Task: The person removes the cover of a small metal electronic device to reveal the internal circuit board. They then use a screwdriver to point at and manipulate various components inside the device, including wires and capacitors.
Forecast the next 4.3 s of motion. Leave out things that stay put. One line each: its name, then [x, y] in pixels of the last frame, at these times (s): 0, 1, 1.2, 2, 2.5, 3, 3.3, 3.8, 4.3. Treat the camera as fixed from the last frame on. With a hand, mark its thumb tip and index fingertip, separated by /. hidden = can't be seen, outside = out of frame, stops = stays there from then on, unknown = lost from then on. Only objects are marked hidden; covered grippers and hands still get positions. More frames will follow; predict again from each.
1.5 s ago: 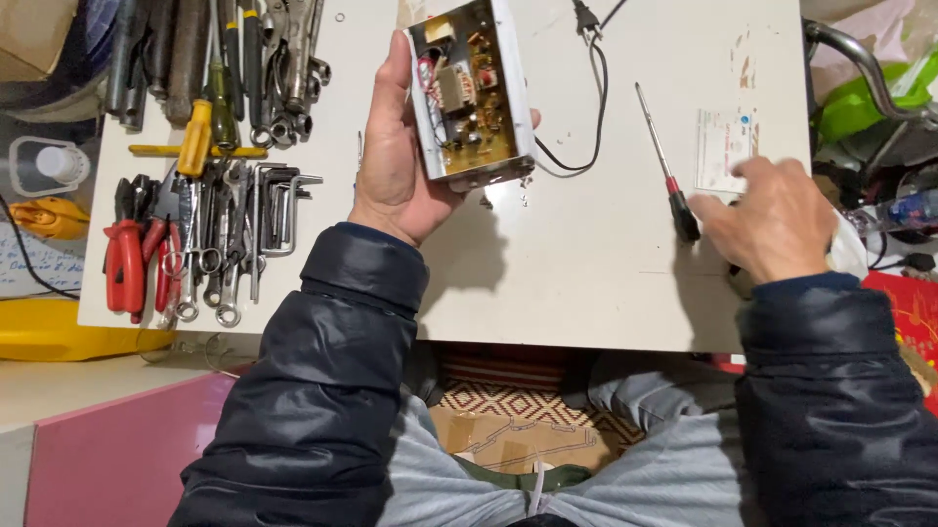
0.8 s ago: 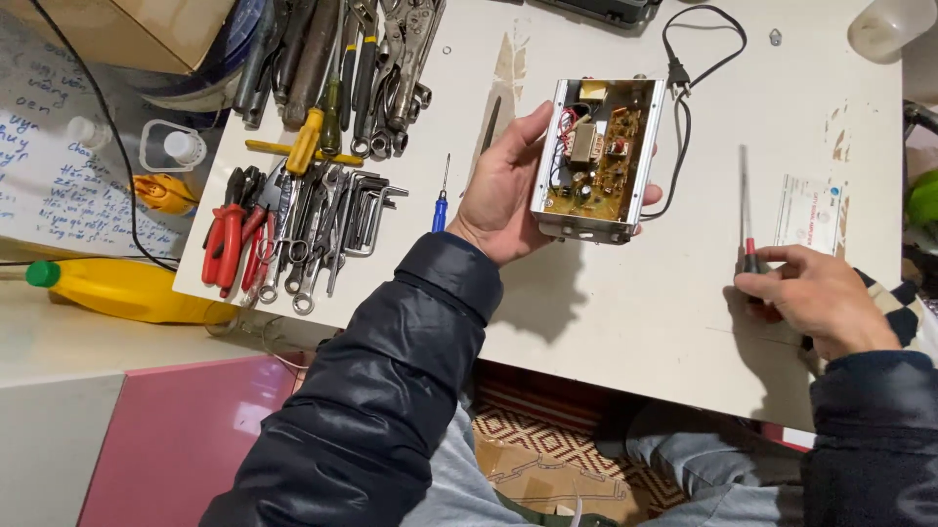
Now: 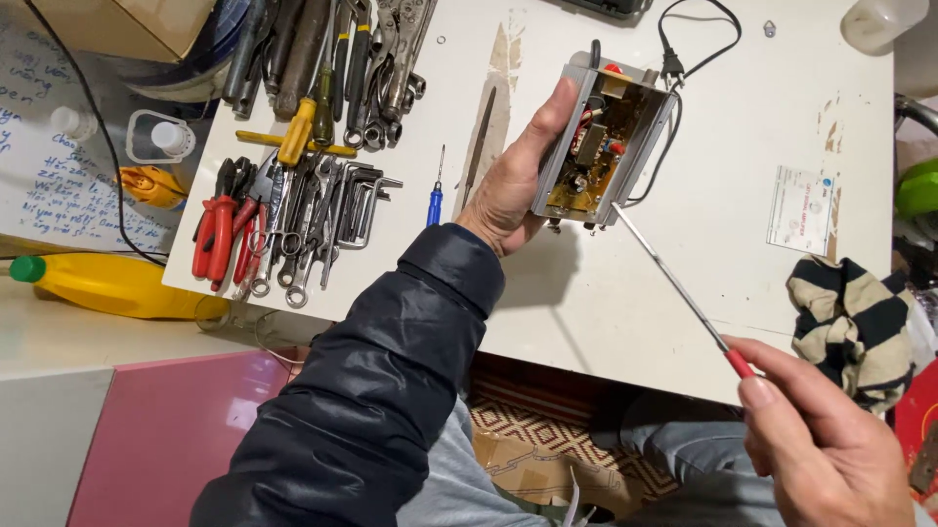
open metal electronic device with power cord: [602, 143] [627, 157] [622, 154] [630, 170] [634, 165] [626, 170] [598, 165] [584, 156] [600, 154]
long screwdriver with red and black handle: [714, 334] [688, 338] [691, 341] [697, 331] [703, 330] [707, 310] [695, 292] [659, 287] [645, 298]
left hand: [562, 89]/[629, 83] [601, 118]/[641, 145] [592, 115]/[644, 133] [602, 130]/[648, 139] [596, 124]/[649, 134] [594, 122]/[637, 135] [563, 114]/[607, 123] [563, 122]/[592, 119] [576, 122]/[604, 115]
right hand: [751, 384]/[731, 344] [709, 382]/[704, 344] [713, 382]/[706, 343] [729, 367]/[683, 339] [718, 366]/[699, 329] [731, 359]/[712, 307] [711, 309]/[712, 278] [674, 313]/[673, 285] [660, 328]/[654, 310]

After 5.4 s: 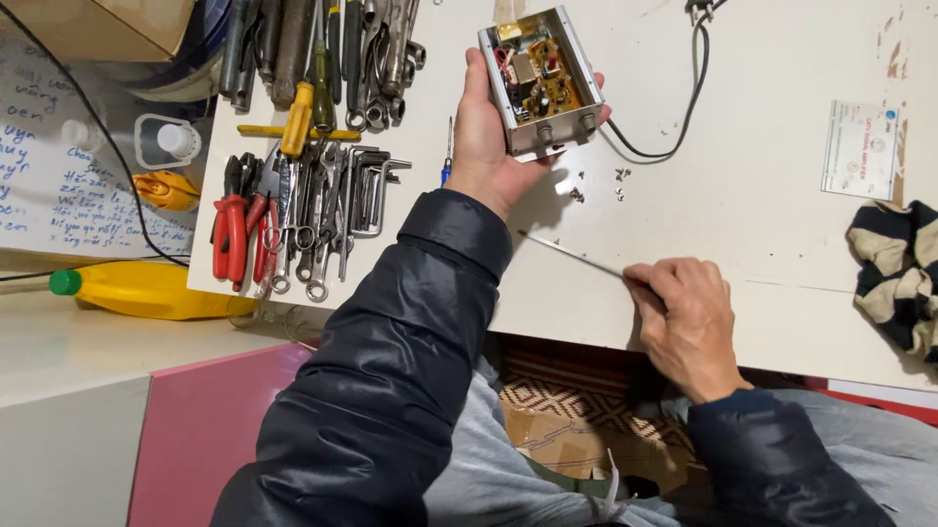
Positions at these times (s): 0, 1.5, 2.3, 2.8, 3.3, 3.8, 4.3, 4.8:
open metal electronic device with power cord: [539, 82] [598, 93] [648, 100] [652, 106] stops
long screwdriver with red and black handle: [608, 271] [806, 124] [769, 104] [771, 108] [782, 104] stops
left hand: [469, 47]/[554, 40] [536, 25]/[636, 30] [591, 38]/[694, 63] [597, 35]/[698, 60] [606, 39]/[673, 53] [609, 43]/[669, 60] [604, 42]/[683, 69] [604, 43]/[695, 74]
right hand: [631, 288]/[630, 272] [736, 168]/[717, 172] [696, 155]/[702, 160] [702, 164]/[699, 171] [719, 154]/[729, 189] [720, 160]/[722, 190] [712, 159]/[708, 176] [708, 165]/[705, 182]

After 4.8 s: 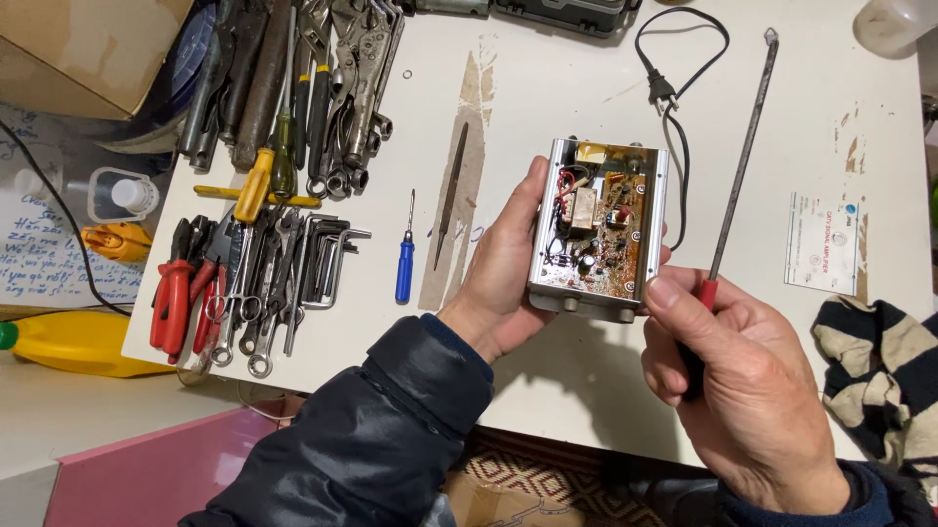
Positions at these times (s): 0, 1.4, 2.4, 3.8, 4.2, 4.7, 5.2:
open metal electronic device with power cord: [598, 225] [595, 232] [597, 243] [626, 243] [622, 253] [624, 239] [635, 239]
long screwdriver with red and black handle: [724, 234] [726, 236] [729, 234] [769, 220] [720, 224] [698, 237] [719, 237]
left hand: [545, 157]/[641, 190] [540, 157]/[606, 166] [581, 201]/[537, 183] [567, 230]/[578, 222] [588, 233]/[591, 251] [580, 230]/[585, 233] [596, 221]/[604, 216]
right hand: [654, 288]/[653, 304] [648, 294]/[649, 287] [634, 303]/[650, 285] [661, 300]/[711, 250] [647, 310]/[705, 252] [666, 300]/[723, 237] [679, 289]/[734, 236]

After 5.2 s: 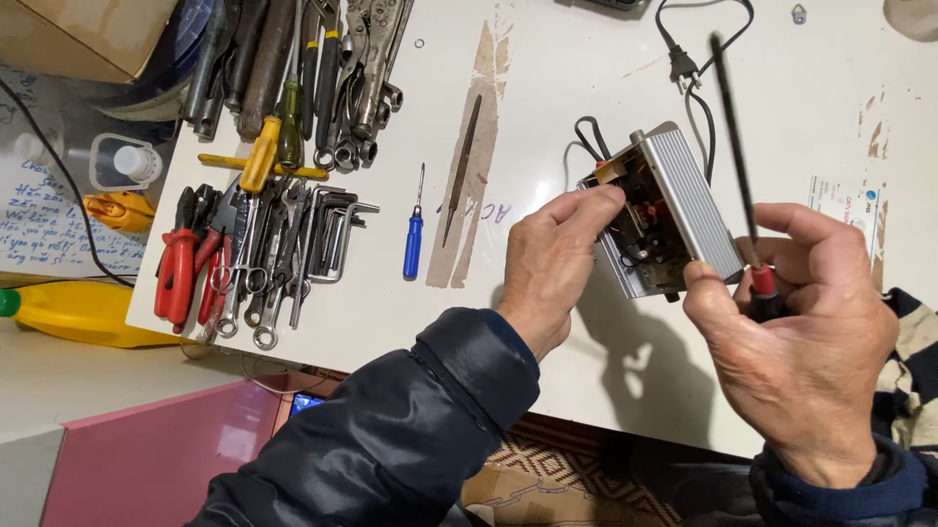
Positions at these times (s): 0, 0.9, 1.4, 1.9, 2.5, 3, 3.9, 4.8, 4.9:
open metal electronic device with power cord: [658, 214] [664, 230] [677, 218] [690, 237] [682, 231] [682, 231] [690, 243] [719, 239] [719, 237]
long screwdriver with red and black handle: [747, 212] [732, 224] [782, 197] [810, 194] [789, 199] [786, 204] [775, 206] [882, 196] [891, 198]
left hand: [619, 194]/[625, 191] [613, 224]/[614, 233] [620, 230]/[623, 207] [637, 234]/[637, 235] [618, 219]/[625, 219] [618, 212]/[623, 217] [625, 241]/[625, 239] [649, 256]/[650, 255] [650, 252]/[653, 253]
right hand: [702, 266]/[763, 212] [714, 257]/[748, 235] [720, 249]/[756, 230] [734, 254]/[773, 235] [729, 254]/[761, 237] [725, 250]/[758, 237] [726, 264]/[765, 239] [795, 244]/[839, 224] [798, 243]/[840, 224]

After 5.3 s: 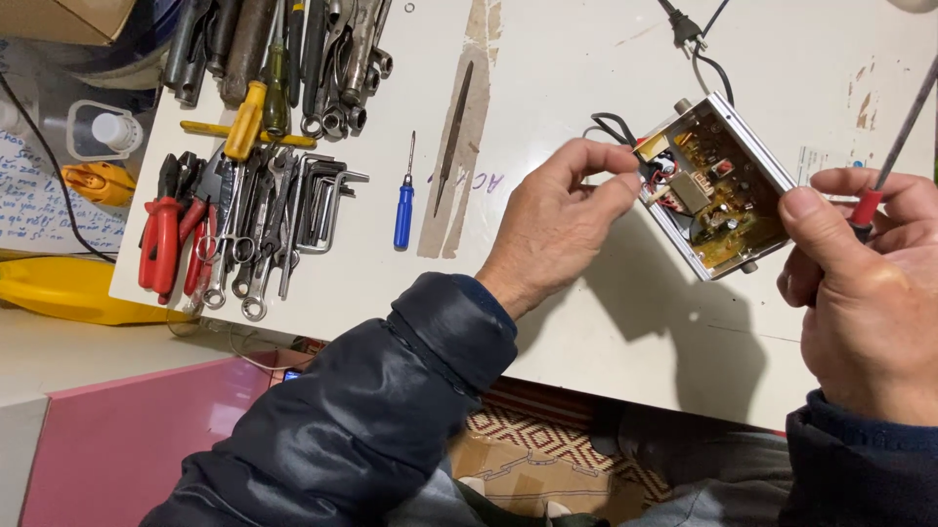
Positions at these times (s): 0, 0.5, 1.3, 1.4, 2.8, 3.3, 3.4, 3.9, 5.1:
open metal electronic device with power cord: [715, 186] [709, 183] [692, 190] [691, 190] [704, 187] [699, 195] [700, 195] [711, 201] [728, 206]
long screwdriver with red and black handle: [893, 154] [890, 156] [871, 140] [867, 140] [859, 144] [848, 153] [848, 154] [861, 157] [884, 157]
left hand: [634, 181]/[635, 173] [603, 152]/[620, 139] [613, 142]/[624, 146] [611, 143]/[626, 141] [638, 202]/[638, 201] [660, 204]/[633, 193] [656, 198]/[651, 191] [658, 197]/[663, 195] [651, 181]/[657, 194]
right hand: [798, 192]/[833, 185] [801, 193]/[825, 185] [786, 204]/[803, 184] [783, 206]/[800, 186] [762, 205]/[804, 196] [752, 213]/[794, 201] [753, 215]/[797, 200] [774, 212]/[814, 200] [784, 215]/[832, 205]

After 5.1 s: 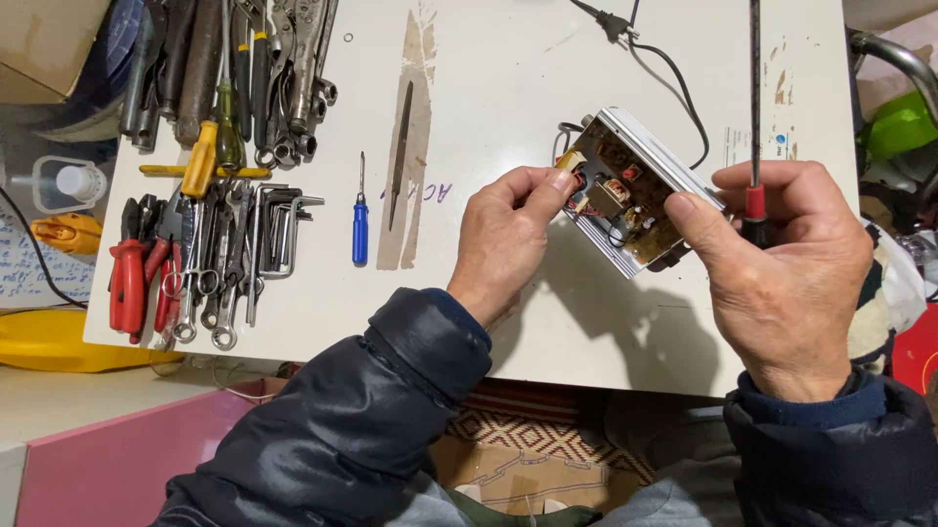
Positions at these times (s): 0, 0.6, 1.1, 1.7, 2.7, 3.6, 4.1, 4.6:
long screwdriver with red and black handle: [755, 132] [769, 131] [761, 134] [780, 140] [777, 128] [791, 132] [796, 135] [798, 126]
left hand: [564, 176]/[575, 188] [569, 183]/[577, 194] [554, 172]/[564, 184] [549, 160]/[557, 166] [559, 166]/[568, 150] [553, 142]/[559, 148] [554, 154]/[566, 159] [549, 140]/[560, 156]
right hand: [683, 194]/[722, 180] [701, 187]/[738, 175] [693, 191]/[731, 177] [712, 185]/[737, 182] [722, 193]/[741, 182] [722, 186]/[748, 167] [723, 193]/[750, 175] [732, 189]/[757, 171]

